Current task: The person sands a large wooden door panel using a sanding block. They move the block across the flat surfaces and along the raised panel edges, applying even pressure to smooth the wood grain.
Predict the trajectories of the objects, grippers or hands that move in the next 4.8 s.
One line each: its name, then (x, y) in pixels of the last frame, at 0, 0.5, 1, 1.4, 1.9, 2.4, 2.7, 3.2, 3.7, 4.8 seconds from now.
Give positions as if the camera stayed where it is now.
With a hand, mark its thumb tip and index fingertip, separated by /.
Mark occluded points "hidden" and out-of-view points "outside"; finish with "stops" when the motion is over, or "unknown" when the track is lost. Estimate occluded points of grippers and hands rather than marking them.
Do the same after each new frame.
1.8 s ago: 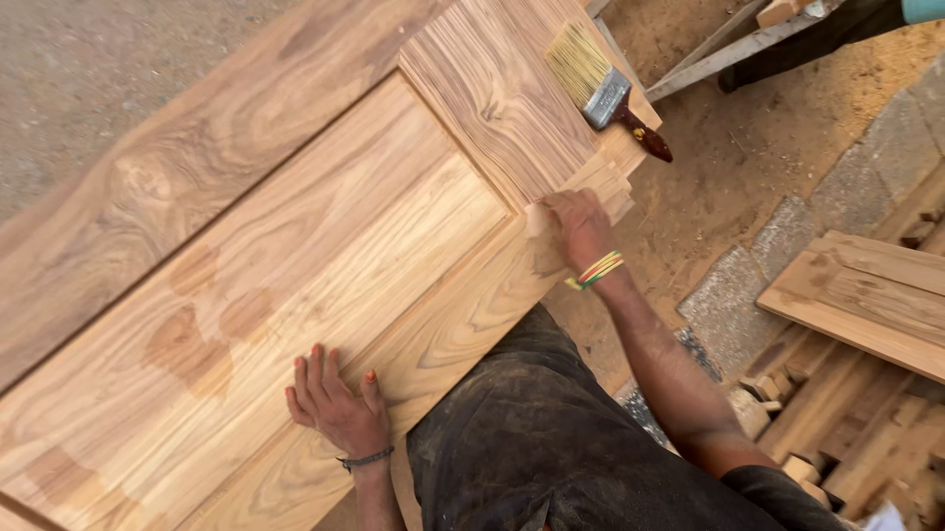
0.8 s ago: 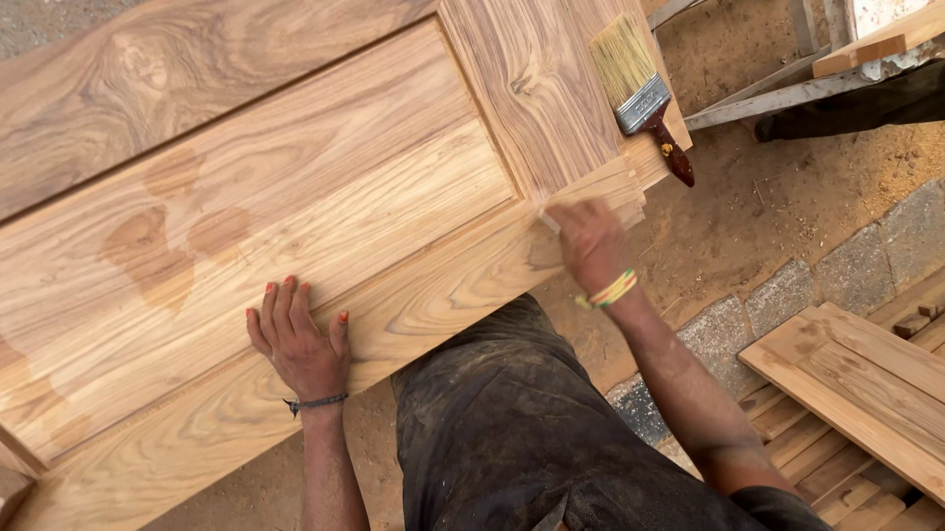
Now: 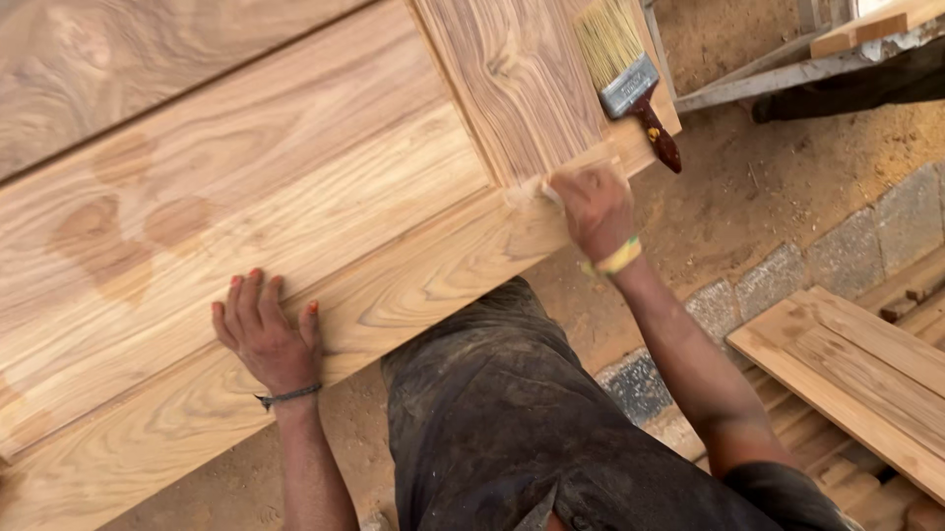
small flat metal putty scraper: (552, 192) (570, 178) (584, 185) (617, 178) (583, 173) (604, 137) (551, 159) hidden hidden hidden
right hand: (567, 197)/(552, 180) (584, 170)/(570, 159) (598, 178)/(585, 156) (622, 187)/(607, 180) (583, 177)/(584, 170) (610, 147)/(602, 145) (560, 167)/(552, 151) (498, 234)/(493, 220) (507, 218)/(503, 201) (573, 195)/(563, 183)

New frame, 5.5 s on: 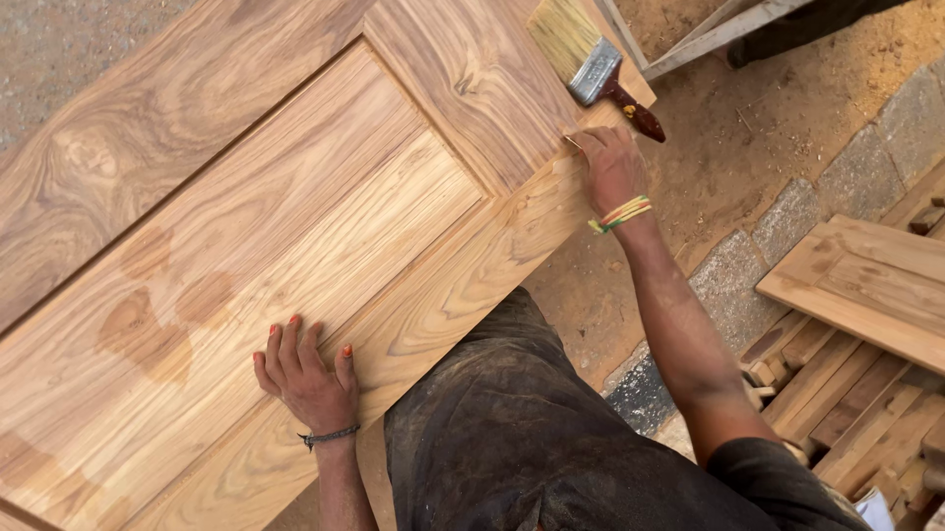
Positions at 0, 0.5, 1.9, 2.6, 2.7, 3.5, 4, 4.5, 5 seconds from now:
small flat metal putty scraper: (571, 142) hidden (555, 249) (535, 246) (531, 253) (553, 263) (591, 201) (589, 194) (547, 271)
left hand: (351, 341)/(319, 326) (349, 335)/(317, 319) (375, 321)/(345, 312) (371, 320)/(337, 308) (372, 320)/(339, 307) (377, 327)/(341, 315) (381, 328)/(345, 316) (387, 325)/(352, 314) (392, 325)/(354, 315)
right hand: (580, 150)/(573, 139) (572, 185)/(557, 183) (569, 250)/(548, 230) (542, 248)/(533, 239) (541, 261)/(533, 251) (566, 269)/(553, 247) (598, 206)/(598, 206) (590, 201)/(588, 194) (553, 273)/(545, 264)

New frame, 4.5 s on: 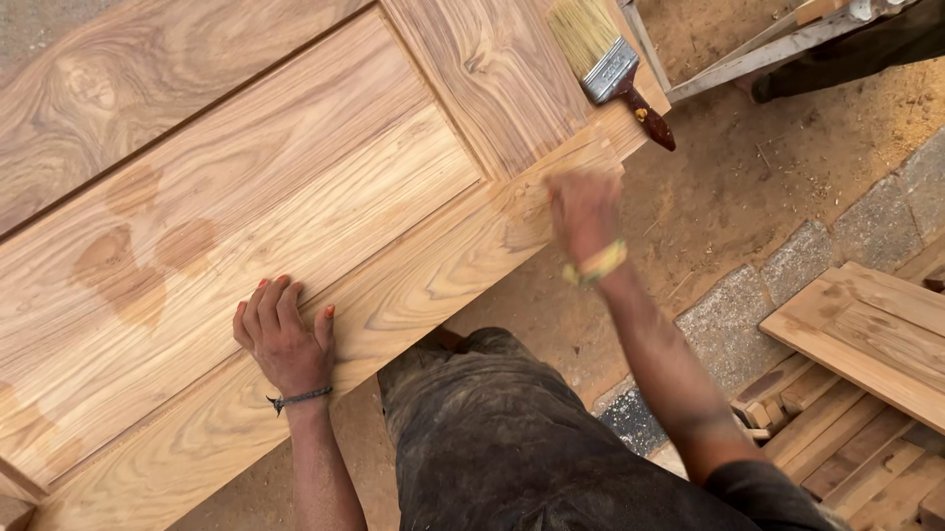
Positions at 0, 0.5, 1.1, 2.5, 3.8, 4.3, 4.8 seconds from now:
small flat metal putty scraper: (549, 184) (504, 259) (514, 247) (510, 57) outside outside outside
left hand: (335, 300)/(298, 286) (340, 299)/(301, 287) (338, 298)/(301, 287) (358, 263)/(318, 245) outside outside outside
right hand: (550, 191)/(548, 186) (510, 261)/(503, 251) (526, 254)/(519, 241) (507, 56)/(500, 34) outside outside outside

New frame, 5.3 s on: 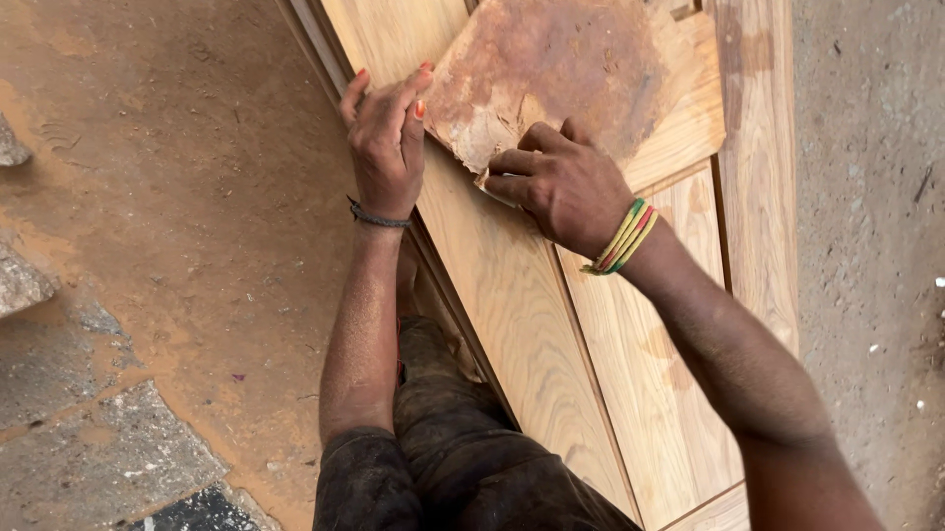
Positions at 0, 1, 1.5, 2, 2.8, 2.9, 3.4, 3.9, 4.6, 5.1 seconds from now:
small flat metal putty scraper: (492, 189) (750, 447) outside (735, 516) (709, 458) (705, 460) (696, 446) (700, 454) (716, 461) (712, 474)
left hand: (413, 103)/(428, 75) (551, 309)/(519, 256) (752, 457)/(750, 423) (761, 419)/(747, 394) (770, 424)/(749, 401) (774, 424)/(750, 400) (778, 423)/(752, 394) (778, 428)/(754, 399) stops
right hand: (505, 195)/(488, 186) (761, 467)/(758, 446) outside (735, 524)/(740, 516) (706, 474)/(713, 457) (706, 475)/(711, 460) (697, 452)/(701, 442) (704, 459)/(707, 448) (714, 474)/(719, 461) (710, 476)/(716, 468)

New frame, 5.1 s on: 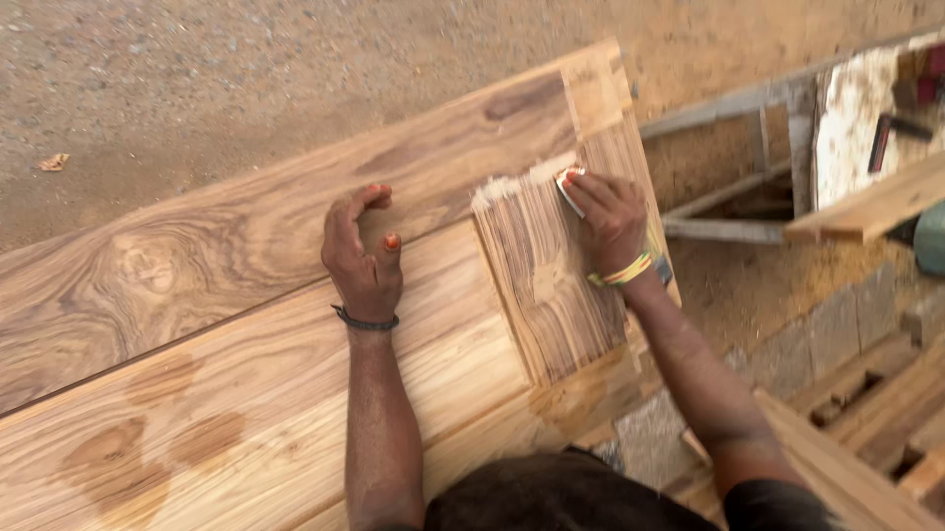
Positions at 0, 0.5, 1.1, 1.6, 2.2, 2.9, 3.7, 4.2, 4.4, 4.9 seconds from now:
small flat metal putty scraper: (570, 193) (599, 195) (492, 211) (566, 188) (696, 148) (502, 180) (463, 158) (514, 119) (550, 97) (519, 163)
left hand: (395, 234)/(377, 188) (402, 237)/(387, 191) (402, 244)/(395, 195) (413, 246)/(403, 201) (419, 248)/(404, 194) (419, 248)/(399, 202) (400, 244)/(390, 191) (368, 253)/(363, 192) (372, 245)/(366, 185) (369, 246)/(364, 183)
right hand: (572, 197)/(563, 182) (610, 185)/(591, 182) (496, 201)/(475, 197) (585, 201)/(565, 210) (700, 152)/(678, 144) (511, 201)/(502, 176) (463, 158)/(462, 154) (529, 131)/(514, 133) (555, 90)/(543, 87) (525, 164)/(511, 166)

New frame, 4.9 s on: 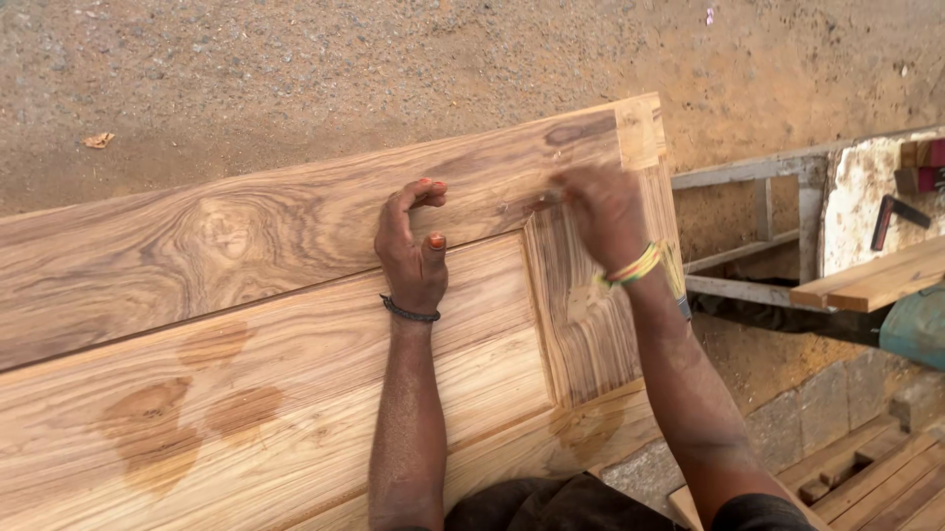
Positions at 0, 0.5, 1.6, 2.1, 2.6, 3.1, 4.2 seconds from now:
small flat metal putty scraper: (561, 181) (575, 197) (567, 149) (546, 145) (616, 151) (566, 167) (550, 233)
left hand: (440, 236)/(428, 182) (445, 236)/(432, 187) (465, 223)/(448, 174) (474, 225)/(454, 179) (485, 231)/(463, 185) (482, 238)/(463, 187) (475, 236)/(460, 184)
right hand: (566, 183)/(553, 184) (594, 192)/(579, 185) (569, 144)/(558, 132) (559, 141)/(540, 135) (626, 138)/(613, 149) (565, 166)/(572, 170) (560, 234)/(550, 228)

